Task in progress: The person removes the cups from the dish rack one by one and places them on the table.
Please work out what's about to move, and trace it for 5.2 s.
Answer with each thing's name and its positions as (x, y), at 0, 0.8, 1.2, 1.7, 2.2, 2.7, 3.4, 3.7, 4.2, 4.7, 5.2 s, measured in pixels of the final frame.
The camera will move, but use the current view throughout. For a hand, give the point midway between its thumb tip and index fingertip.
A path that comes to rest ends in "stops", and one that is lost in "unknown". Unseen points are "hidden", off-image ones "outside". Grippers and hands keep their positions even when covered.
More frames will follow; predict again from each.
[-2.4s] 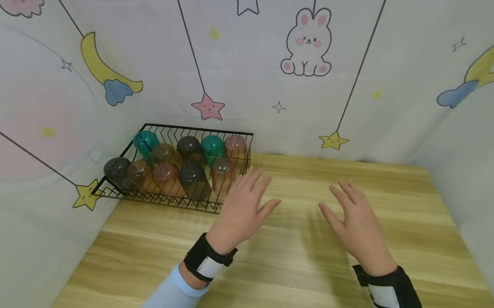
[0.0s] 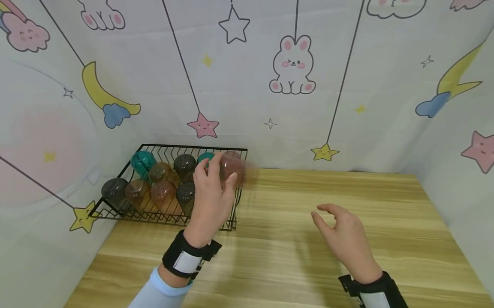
pink translucent cup: (235, 173) (286, 191) (286, 186) (287, 188) (293, 193) (295, 196) (317, 188) (347, 179) (382, 178) (392, 180) (393, 180)
left hand: (227, 165) (267, 185) (268, 184) (278, 196) (282, 201) (286, 205) (278, 196) (272, 194) (271, 199) unknown
right hand: (309, 209) (312, 208) (311, 208) (311, 197) (305, 188) (294, 188) (315, 181) (345, 173) (378, 173) (389, 175) (391, 176)

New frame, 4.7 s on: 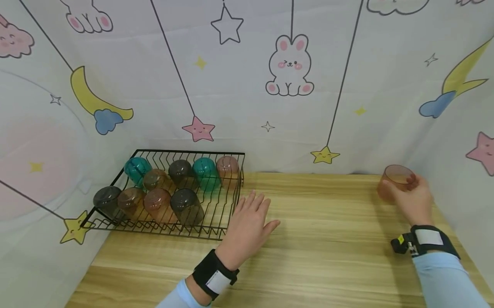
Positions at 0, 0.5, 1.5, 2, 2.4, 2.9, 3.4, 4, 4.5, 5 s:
dark gray translucent cup: (188, 208) (188, 208) (188, 208) (188, 208) (191, 206) (193, 204) (203, 187) (248, 183) (272, 190) (278, 191)
right hand: (392, 177) (394, 178) (339, 183) (306, 208) (302, 212) (303, 211) (306, 206) (302, 203) (300, 200) (293, 190)

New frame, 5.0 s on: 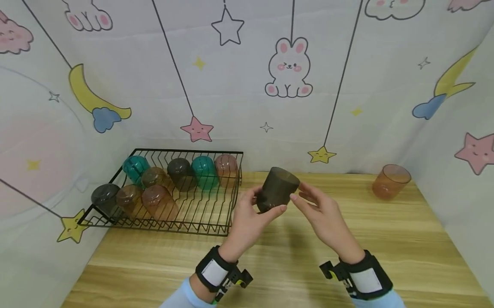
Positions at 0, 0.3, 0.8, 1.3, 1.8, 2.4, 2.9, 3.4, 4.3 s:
dark gray translucent cup: (277, 190) (279, 192) (279, 197) (279, 199) (303, 186) (345, 175) (361, 178) stops
left hand: (269, 195) (272, 198) (276, 203) (276, 206) (265, 197) (263, 203) (265, 207) (266, 210) (227, 190)
right hand: (291, 189) (285, 189) (277, 193) (276, 195) (301, 181) (343, 170) (359, 173) (361, 174) (364, 172)

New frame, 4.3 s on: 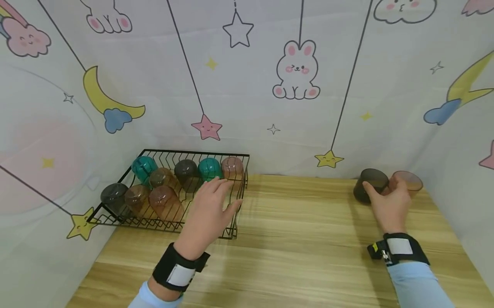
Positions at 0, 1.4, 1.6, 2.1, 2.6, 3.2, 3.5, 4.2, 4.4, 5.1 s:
pink translucent cup: (166, 204) (166, 204) (171, 207) (174, 206) (182, 203) (201, 182) (224, 179) (272, 189) (279, 192) (284, 196)
left hand: (233, 192) (179, 193) (176, 196) (177, 198) (180, 195) (204, 180) (223, 182) (263, 193) (269, 196) (276, 200)
right hand: (372, 178) (300, 217) (300, 217) unknown

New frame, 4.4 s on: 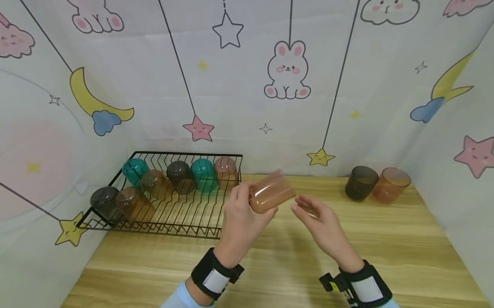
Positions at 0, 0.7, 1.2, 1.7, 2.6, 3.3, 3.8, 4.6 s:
pink translucent cup: (272, 192) (277, 196) (282, 199) (284, 202) (322, 179) (332, 180) stops
left hand: (262, 196) (269, 200) (275, 205) (275, 207) (270, 209) (271, 214) (272, 217) (201, 182)
right hand: (291, 199) (287, 195) (288, 192) (285, 194) (321, 175) (331, 174) (331, 175) (334, 180)

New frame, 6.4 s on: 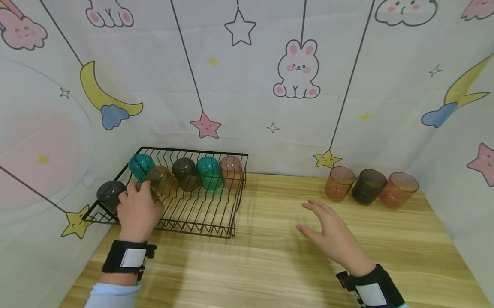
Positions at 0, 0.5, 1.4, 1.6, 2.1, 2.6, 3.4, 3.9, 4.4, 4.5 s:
amber translucent cup: (151, 205) (162, 201) (203, 180) (222, 181) (261, 190) (278, 194) (280, 195) (281, 196) stops
left hand: (151, 192) (160, 196) (205, 181) (219, 182) (253, 191) (269, 198) (271, 197) (274, 198) (277, 201) (277, 201)
right hand: (295, 213) (298, 211) (303, 202) (303, 203) (297, 202) (290, 202) (287, 199) (288, 193) stops

